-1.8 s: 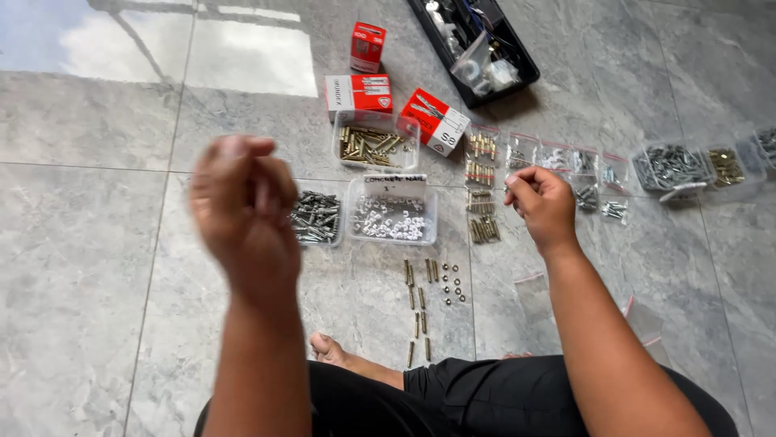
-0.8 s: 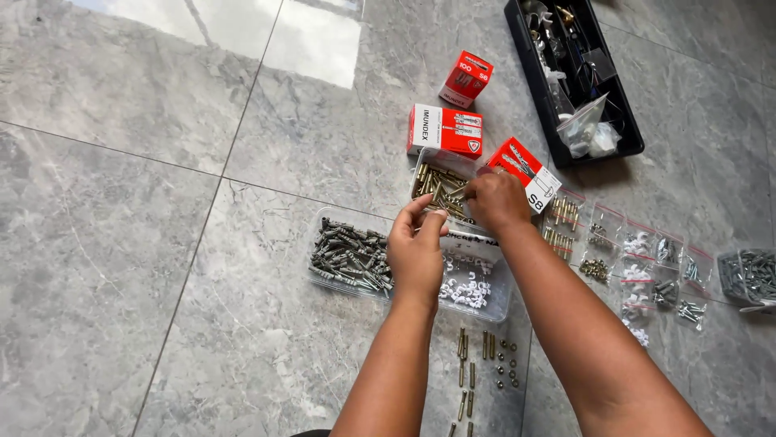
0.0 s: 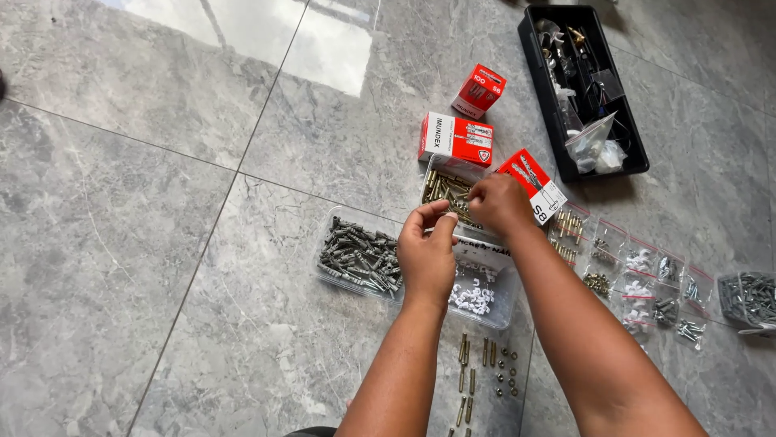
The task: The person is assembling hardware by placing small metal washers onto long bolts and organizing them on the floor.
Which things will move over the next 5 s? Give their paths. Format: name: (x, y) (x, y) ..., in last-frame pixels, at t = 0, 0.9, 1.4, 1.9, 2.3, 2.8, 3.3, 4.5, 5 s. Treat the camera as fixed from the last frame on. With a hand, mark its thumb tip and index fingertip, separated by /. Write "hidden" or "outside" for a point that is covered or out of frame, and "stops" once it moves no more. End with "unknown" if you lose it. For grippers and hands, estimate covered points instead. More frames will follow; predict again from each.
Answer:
small metal washer: hidden hidden (485, 200) (534, 410) hidden hidden hidden hidden hidden
left hand: (453, 218)/(450, 205) (457, 218)/(456, 209) (453, 216)/(453, 206) (474, 225)/(475, 212) outside outside outside stops
right hand: (476, 200)/(471, 202) (466, 206)/(466, 204) (486, 207)/(490, 202) (505, 395)/(510, 395) (506, 404)/(498, 404) (516, 405)/(506, 413) (525, 421)/(517, 413) (517, 415)/(514, 429) (535, 415)/(519, 413)

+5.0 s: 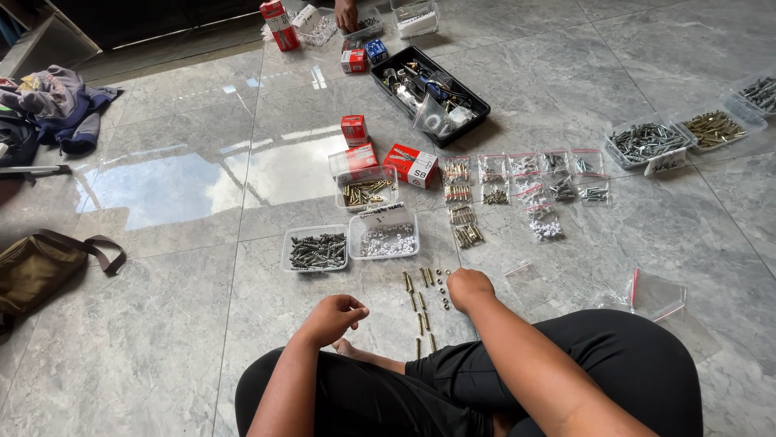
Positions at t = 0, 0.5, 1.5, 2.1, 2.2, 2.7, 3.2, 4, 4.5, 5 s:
small clear zip bag: (526, 282) (525, 286) (407, 311) (403, 305) (402, 305) (404, 310) (422, 354) (414, 317) (411, 319) (420, 342)
left hand: (365, 315)/(365, 315) (366, 312)/(367, 311) (409, 332)/(415, 319) (401, 318)/(402, 317) (404, 324)/(401, 318) (408, 333)/(405, 328) (414, 350)/(420, 343) (415, 344)/(410, 314) (422, 352)/(418, 328) (415, 383)/(413, 368)
right hand: (465, 291)/(461, 299) (529, 266)/(535, 256) (426, 312)/(421, 309) (408, 315)/(402, 299) (404, 320)/(398, 304) (406, 318)/(405, 316) (407, 320)/(401, 335) (420, 330)/(406, 324) (414, 347)/(404, 320) (413, 367)/(398, 350)

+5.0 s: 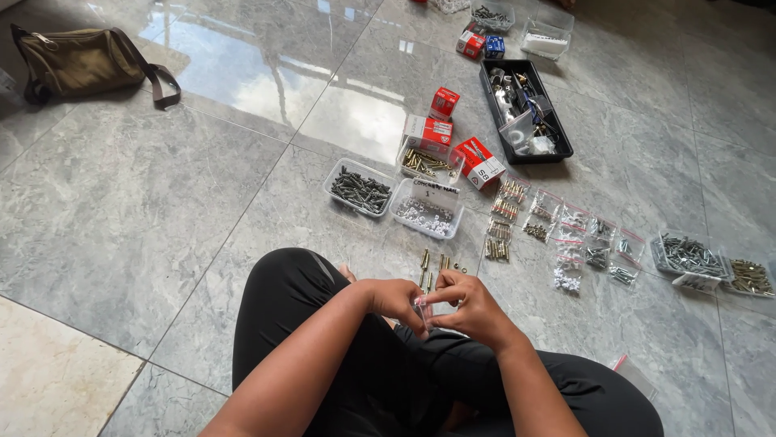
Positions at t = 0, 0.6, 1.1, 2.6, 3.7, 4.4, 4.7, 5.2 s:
small clear zip bag: (423, 311) (420, 297) (433, 287) (425, 274) (410, 250) (415, 252) (415, 259) (421, 268)
long brass bolt: (422, 280) (422, 280) (422, 280) (422, 280) (422, 280) (435, 266) (442, 259) (454, 247)
long brass bolt: (429, 282) (429, 282) (429, 282) (429, 282) (429, 282) (441, 267) (447, 259) (456, 247)
left hand: (422, 337)/(421, 325) (437, 324)/(415, 313) (441, 312)/(434, 297) (434, 295)/(423, 271) (432, 263)/(419, 254) (440, 260)/(432, 255) (433, 268)/(422, 269) (432, 284)/(434, 266)
right hand: (425, 324)/(420, 303) (433, 279)/(431, 277) (424, 257)/(437, 248) (434, 272)/(438, 267) (468, 248)/(467, 245) (424, 278)/(424, 283) (421, 275)/(425, 284) (456, 250)/(457, 246)

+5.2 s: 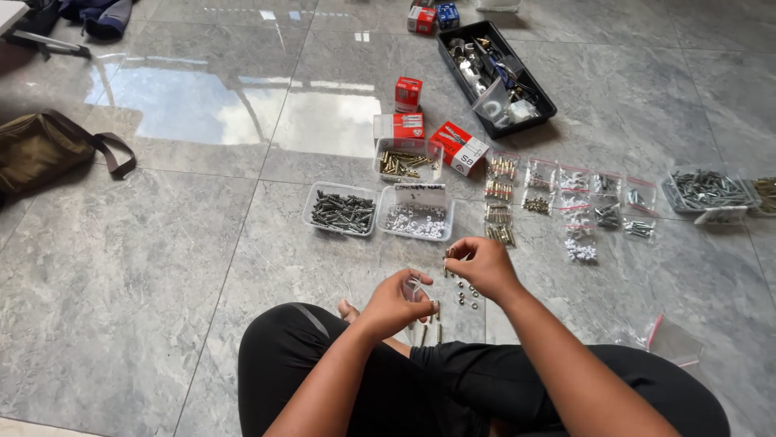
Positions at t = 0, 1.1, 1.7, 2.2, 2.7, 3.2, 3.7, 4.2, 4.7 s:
small clear zip bag: (415, 294) (424, 302) (422, 302) (419, 300) (414, 290) (403, 280) (402, 284) (425, 305) (431, 318)
long brass bolt: (446, 257) (450, 283) hidden hidden hidden hidden hidden hidden hidden
long brass bolt: (450, 255) (454, 281) hidden hidden hidden hidden hidden hidden hidden
long brass bolt: (429, 320) (429, 320) (429, 320) (429, 320) (429, 320) (438, 306) (446, 292) (454, 278) (427, 301)
long brass bolt: (438, 311) (438, 311) (438, 311) (438, 311) (438, 311) (444, 301) (451, 289) (459, 275) (432, 300)
left hand: (430, 310)/(429, 287) (436, 316)/(438, 277) (439, 313)/(439, 267) (438, 314)/(432, 262) (427, 285)/(437, 287) (422, 284)/(424, 285) (414, 274)/(426, 280) (447, 309)/(448, 315) (454, 329)/(453, 336)
right hand: (449, 262)/(449, 257) (440, 287)/(435, 279) (426, 301)/(423, 293) (433, 304)/(430, 304) (445, 265)/(442, 262) (428, 305)/(438, 306) (430, 292)/(430, 297) (460, 279)/(459, 269) (434, 304)/(429, 297)

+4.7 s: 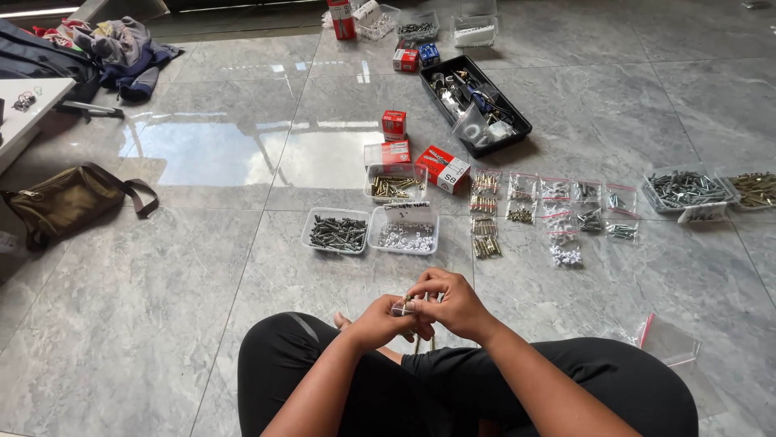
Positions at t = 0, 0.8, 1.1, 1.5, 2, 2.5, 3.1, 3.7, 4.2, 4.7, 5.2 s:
small clear zip bag: (405, 314) (406, 324) (404, 325) (392, 296) (394, 302) (387, 291) (392, 291) (400, 308) (395, 310) (397, 308) (401, 313)
long brass bolt: (417, 345) (417, 345) (417, 345) (417, 345) (417, 345) (417, 345) (417, 341) (422, 274) (410, 280) stops
long brass bolt: (433, 342) (433, 342) (433, 342) (433, 342) hidden hidden hidden (427, 269) (399, 287) (400, 294) hidden
left hand: (426, 323)/(426, 330) (421, 319)/(429, 322) (421, 318)/(429, 320) (390, 281)/(405, 275) (392, 293)/(401, 276) (393, 302)/(396, 270) (402, 307)/(412, 280) (410, 300)/(419, 296) (412, 297)/(422, 294) (397, 296)/(418, 290) (401, 292)/(425, 296)
right hand: (411, 304)/(406, 298) (412, 296)/(409, 289) (411, 293)/(402, 289) (430, 281)/(426, 274) (432, 333)/(440, 333) (434, 337)/(440, 339) (410, 341)/(428, 340) (424, 266)/(421, 264) (397, 278)/(394, 275) (401, 280)/(398, 278) (425, 259)/(411, 258)

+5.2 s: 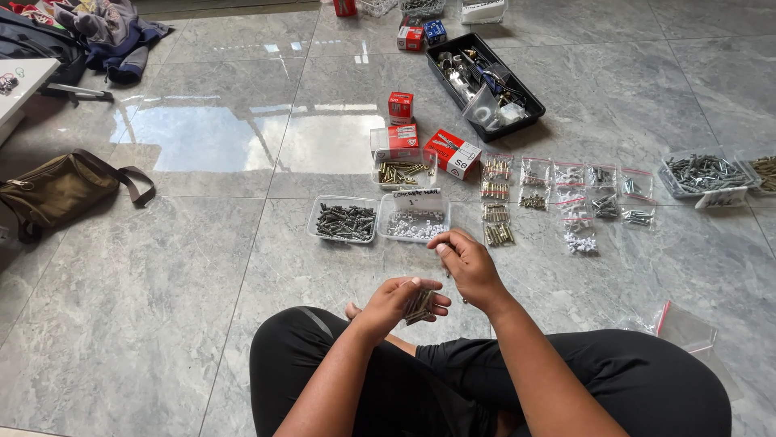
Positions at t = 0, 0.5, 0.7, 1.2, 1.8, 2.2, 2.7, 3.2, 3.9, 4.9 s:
small clear zip bag: (418, 305) (420, 303) (421, 303) (420, 303) (421, 303) (414, 296) (408, 294) (408, 283) (412, 287) (424, 315)
long brass bolt: (447, 267) (447, 267) (447, 267) (447, 267) (447, 267) (447, 267) (447, 267) (447, 267) hidden (421, 295)
long brass bolt: (452, 268) (452, 268) (452, 268) (452, 268) (452, 268) (452, 268) (454, 266) hidden hidden (425, 296)
left hand: (418, 283)/(443, 287) (436, 288)/(442, 299) (438, 285)/(443, 300) (445, 278)/(440, 303) (417, 269)/(443, 288) (414, 270)/(438, 278) (402, 269)/(430, 270) (416, 264)/(432, 274) (424, 276)/(436, 283) (448, 310)/(442, 322)
right hand: (443, 248)/(428, 247) (418, 271)/(416, 260) (415, 276)/(415, 265) (416, 278)/(414, 271) (420, 281)/(422, 275) (466, 234)/(465, 232) (453, 263)/(457, 265) (449, 260)/(454, 263) (432, 274)/(437, 274) (429, 292)/(425, 285)

